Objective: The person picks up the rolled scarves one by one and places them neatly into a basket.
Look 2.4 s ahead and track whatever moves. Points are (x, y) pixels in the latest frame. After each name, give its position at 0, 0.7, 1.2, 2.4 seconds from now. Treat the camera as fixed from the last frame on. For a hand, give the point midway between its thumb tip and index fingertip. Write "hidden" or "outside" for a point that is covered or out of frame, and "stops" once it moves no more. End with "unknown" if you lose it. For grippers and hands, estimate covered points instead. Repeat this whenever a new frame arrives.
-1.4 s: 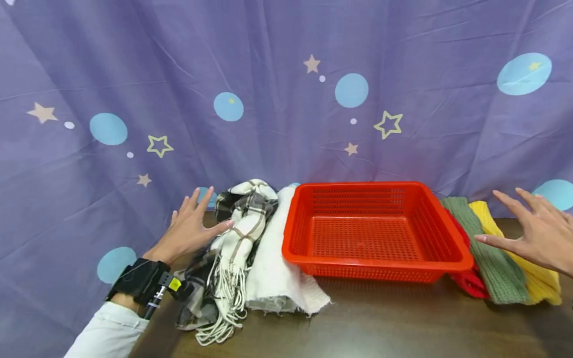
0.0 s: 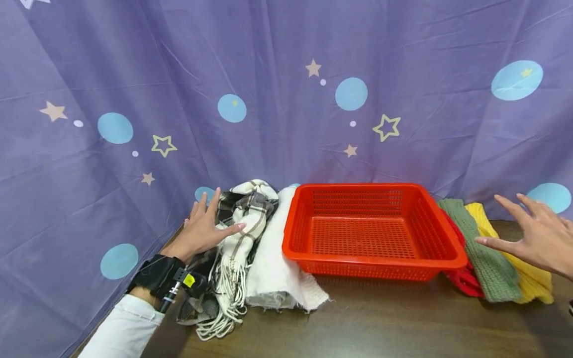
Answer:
plaid fringed scarf: (237, 244) (237, 244) (236, 242) (234, 179)
left hand: (223, 206) (227, 242) (224, 249) (202, 163)
right hand: (482, 215) (477, 217) (471, 213) (411, 182)

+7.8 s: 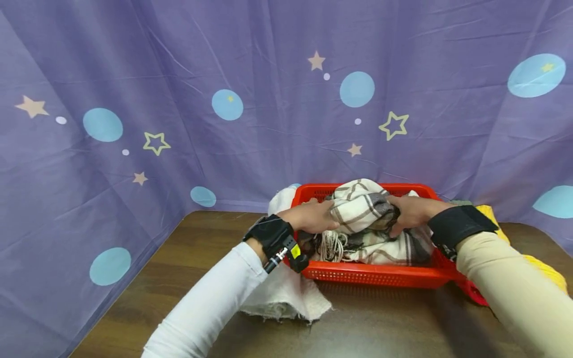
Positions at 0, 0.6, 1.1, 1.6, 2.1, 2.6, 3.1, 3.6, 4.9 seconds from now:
left hand: (331, 213) (318, 227) unknown

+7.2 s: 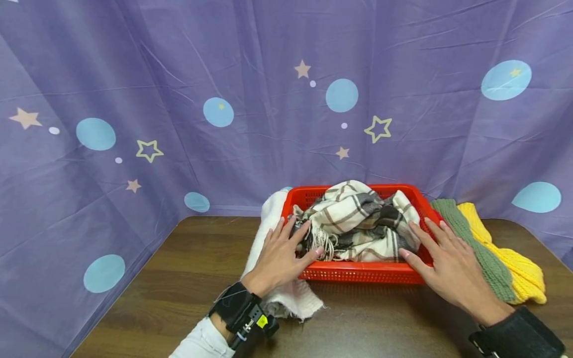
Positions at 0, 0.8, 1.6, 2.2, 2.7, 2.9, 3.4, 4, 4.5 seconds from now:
rolled white scarf: (259, 250) (272, 262) (265, 255) (251, 253) (251, 256) (250, 254) (244, 247) (238, 218) (266, 185)
left hand: (307, 234) (279, 241) (256, 243) (237, 242) (235, 248) (225, 246) (219, 237) (213, 208) (235, 178)

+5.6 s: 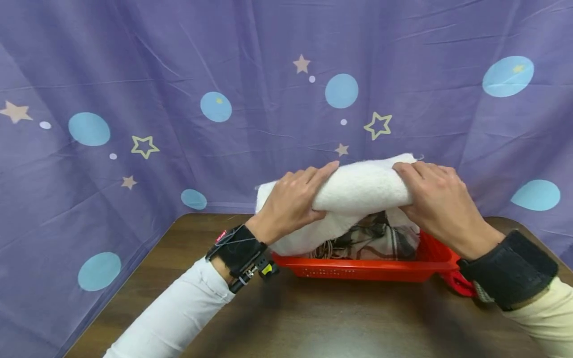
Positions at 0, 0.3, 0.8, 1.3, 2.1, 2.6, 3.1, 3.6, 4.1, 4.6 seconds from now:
rolled white scarf: (349, 192) (353, 192) (351, 214) (355, 230) (354, 234) stops
left hand: (324, 189) (300, 191) (297, 209) (305, 227) (306, 227) stops
right hand: (391, 187) (401, 186) (394, 214) (390, 236) (389, 240) (387, 242) (385, 236) stops

